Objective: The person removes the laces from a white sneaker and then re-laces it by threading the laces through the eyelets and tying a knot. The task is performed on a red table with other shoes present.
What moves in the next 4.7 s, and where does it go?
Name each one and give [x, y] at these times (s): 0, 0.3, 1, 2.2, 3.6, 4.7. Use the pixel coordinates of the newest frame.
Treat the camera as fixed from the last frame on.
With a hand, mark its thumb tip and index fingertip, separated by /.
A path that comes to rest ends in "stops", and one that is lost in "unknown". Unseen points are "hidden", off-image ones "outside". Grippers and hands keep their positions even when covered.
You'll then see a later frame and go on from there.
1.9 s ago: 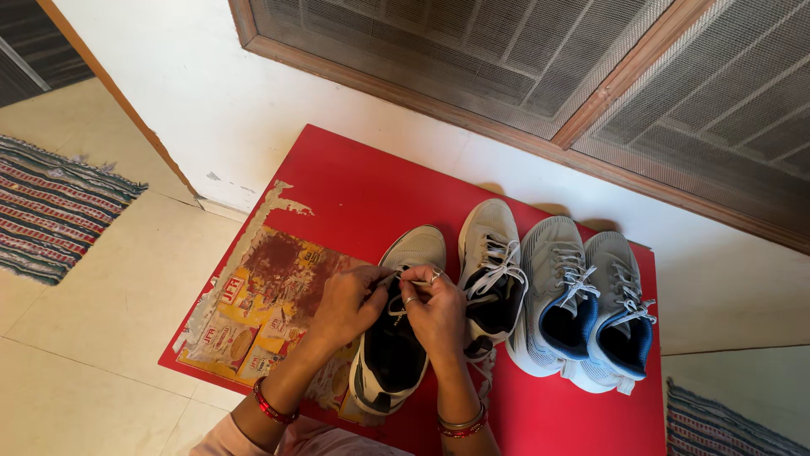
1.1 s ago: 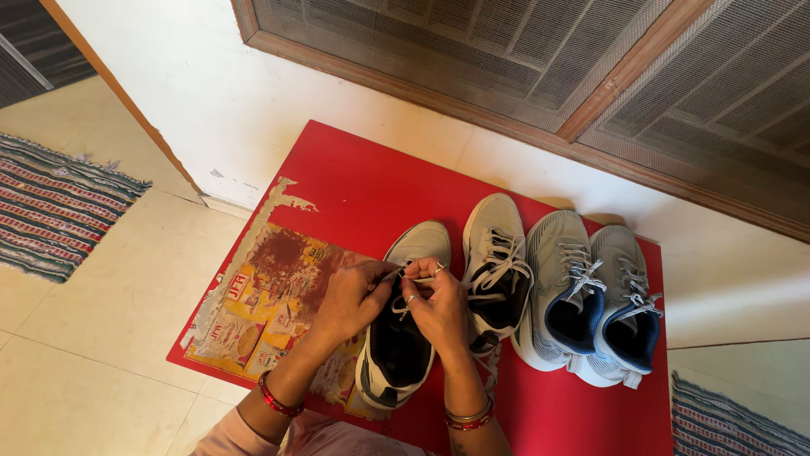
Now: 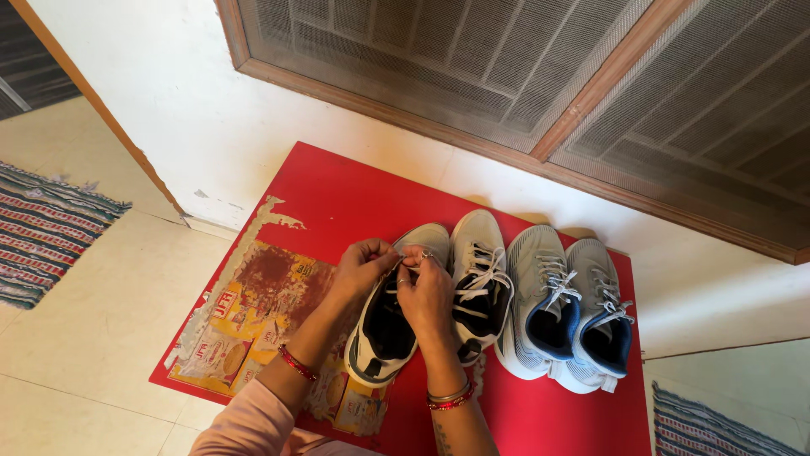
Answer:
white sneaker with black trim: [395, 308] [393, 312] [388, 308] [389, 308] [393, 316] [379, 303]
white shoelace: [401, 263] [409, 272] [404, 268] [419, 274] [405, 280] [402, 261]
left hand: [395, 256]/[394, 263] [382, 240]/[385, 247] [388, 171]/[393, 176] [392, 287]/[397, 274] [387, 267]/[387, 262] [393, 252]/[391, 231]
right hand: [402, 266]/[408, 252] [394, 306]/[424, 270] [402, 298]/[431, 263] [799, 257]/[789, 259] [426, 262]/[429, 263] [407, 245]/[404, 247]

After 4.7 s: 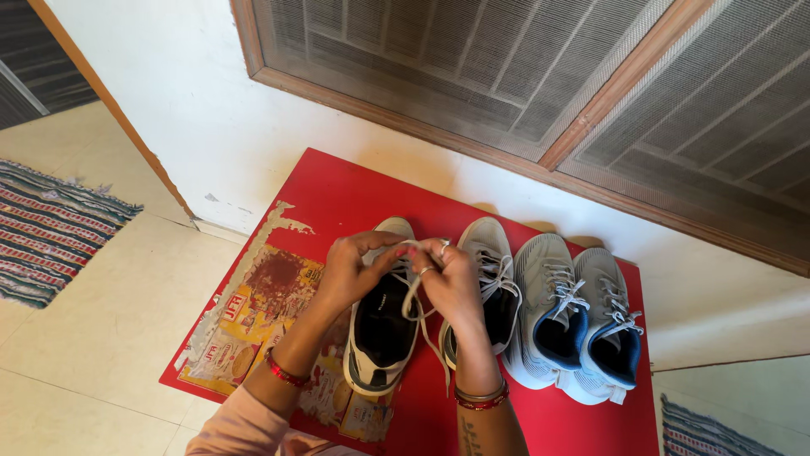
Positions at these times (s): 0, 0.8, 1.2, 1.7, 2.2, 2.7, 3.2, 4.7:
white sneaker with black trim: [383, 308] [384, 310] [385, 305] [383, 309] [396, 293] [394, 283] [391, 292] [393, 290]
white shoelace: [408, 266] [407, 250] [406, 269] [403, 278] [410, 256] [411, 254] [406, 257] [411, 253]
left hand: [399, 257]/[397, 236] [378, 293]/[385, 250] [384, 282]/[385, 250] [385, 291]/[396, 258] [397, 266]/[405, 242] [462, 376]/[483, 323] outside/[630, 442] [381, 276]/[383, 253]
right hand: [413, 250]/[409, 252] [537, 187]/[522, 193] [449, 257]/[463, 242] [405, 292]/[411, 266] [422, 281]/[425, 250] [412, 286]/[418, 256] [418, 282]/[417, 256] [431, 252]/[428, 247]

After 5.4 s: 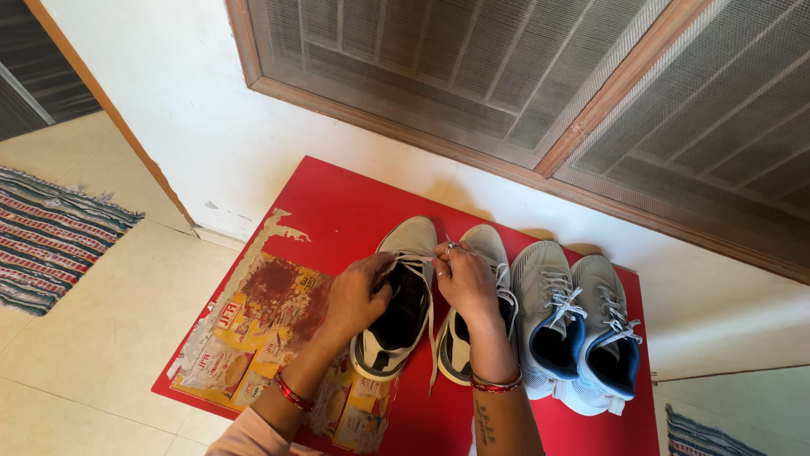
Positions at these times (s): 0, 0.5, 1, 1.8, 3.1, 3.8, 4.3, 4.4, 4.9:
white shoelace: [416, 263] [416, 262] [403, 256] [407, 252] [401, 245] [397, 248] [397, 253] [401, 256] [409, 255]
left hand: [384, 285]/[389, 255] [396, 278]/[395, 253] [389, 245]/[391, 250] [392, 258]/[389, 253] [391, 247]/[394, 239] [378, 230]/[391, 218] [390, 250]/[390, 256] [390, 249]/[392, 256] [404, 254]/[401, 243]
right hand: [437, 259]/[438, 253] [423, 252]/[425, 249] [420, 259]/[425, 242] [411, 260]/[423, 257] [407, 263]/[407, 257] [399, 268]/[401, 262] [407, 267]/[409, 257] [412, 256]/[416, 247] [422, 241]/[422, 242]

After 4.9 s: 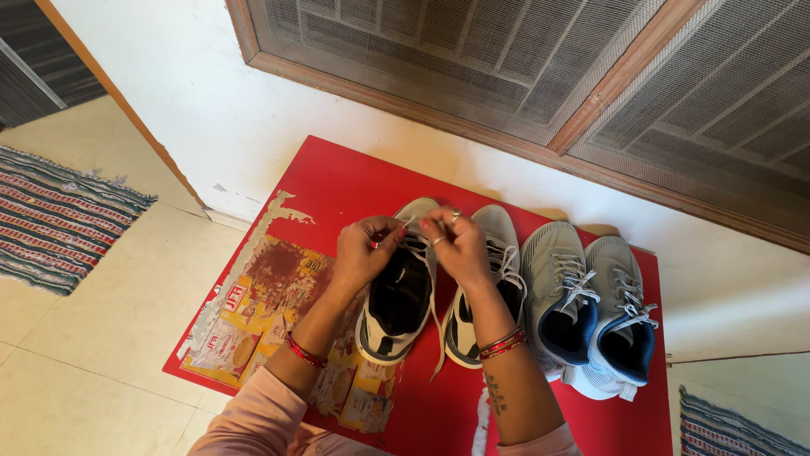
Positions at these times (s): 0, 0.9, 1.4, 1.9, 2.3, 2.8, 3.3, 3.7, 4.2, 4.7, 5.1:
white sneaker with black trim: [400, 284] [408, 281] [405, 281] [404, 283] [405, 283] [403, 283] [387, 271] [387, 271] [394, 279] stops
white shoelace: [410, 236] [432, 238] [428, 244] [432, 245] [433, 245] [433, 245] [415, 241] [422, 240] [423, 242] [394, 251] [390, 255]
left hand: [404, 234]/[402, 224] [414, 258]/[414, 243] [417, 268]/[414, 260] [419, 260]/[420, 256] [424, 260]/[429, 252] [422, 256]/[416, 250] [396, 241]/[391, 239] [406, 254]/[400, 250] [406, 256]/[402, 250] [300, 260]/[302, 261] [332, 252]/[336, 256]
right hand: [423, 222]/[424, 223] [466, 206]/[464, 197] [451, 256]/[443, 240] [447, 256]/[445, 251] [443, 256]/[443, 252] [447, 253]/[445, 235] [438, 262]/[447, 239] [450, 238]/[450, 223] [422, 264]/[436, 253] [426, 270]/[434, 267] [425, 271]/[434, 268]

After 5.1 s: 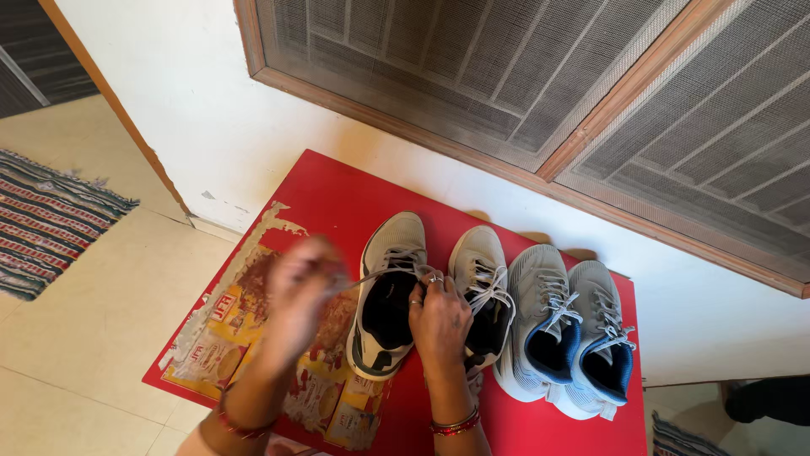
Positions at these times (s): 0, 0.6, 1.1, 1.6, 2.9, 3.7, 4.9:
white shoelace: [392, 267] [411, 263] [393, 270] [392, 263] [395, 261] [399, 269] [396, 276]
left hand: [336, 263]/[339, 267] [404, 278]/[399, 275] [316, 291]/[345, 312] [386, 286]/[373, 277] [392, 295]/[388, 286] [398, 296]/[391, 284] [384, 289]/[379, 304]
right hand: [420, 284]/[428, 281] [420, 282]/[438, 263] [424, 278]/[433, 270] [410, 290]/[418, 283] [413, 249]/[414, 242] [407, 255]/[414, 249] [407, 267]/[403, 260]

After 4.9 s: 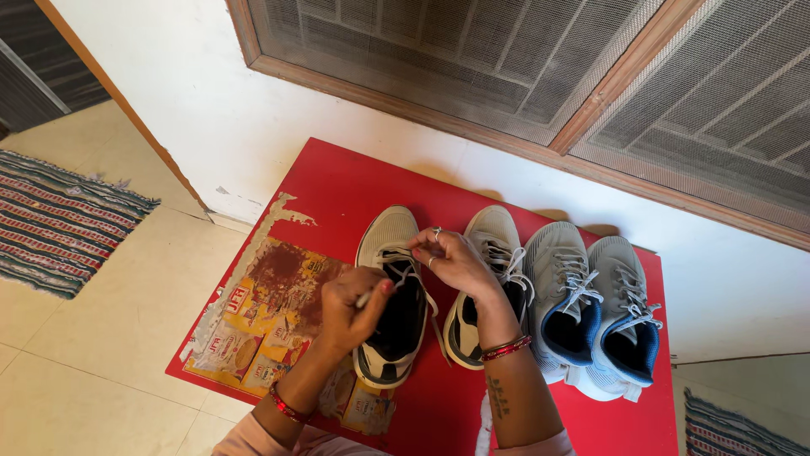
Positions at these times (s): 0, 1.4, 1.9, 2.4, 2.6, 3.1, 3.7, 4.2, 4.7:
white shoelace: [400, 266] [445, 284] [462, 296] [458, 310] [455, 313] [442, 318] [428, 299] [423, 289] [411, 298]
left hand: [387, 279]/[383, 294] [401, 267]/[388, 237] [393, 280]/[401, 251] [407, 289]/[416, 273] [414, 290]/[421, 275] [409, 306]/[410, 290] [407, 276]/[423, 263] [423, 340]/[417, 330] [388, 278]/[384, 254]
right hand: [414, 256]/[410, 249] [584, 262]/[581, 258] [697, 319]/[665, 309] [726, 347]/[687, 315] [707, 343]/[678, 322] [634, 313]/[612, 313] [401, 335]/[394, 333] [418, 298]/[413, 276] [415, 256]/[407, 248]

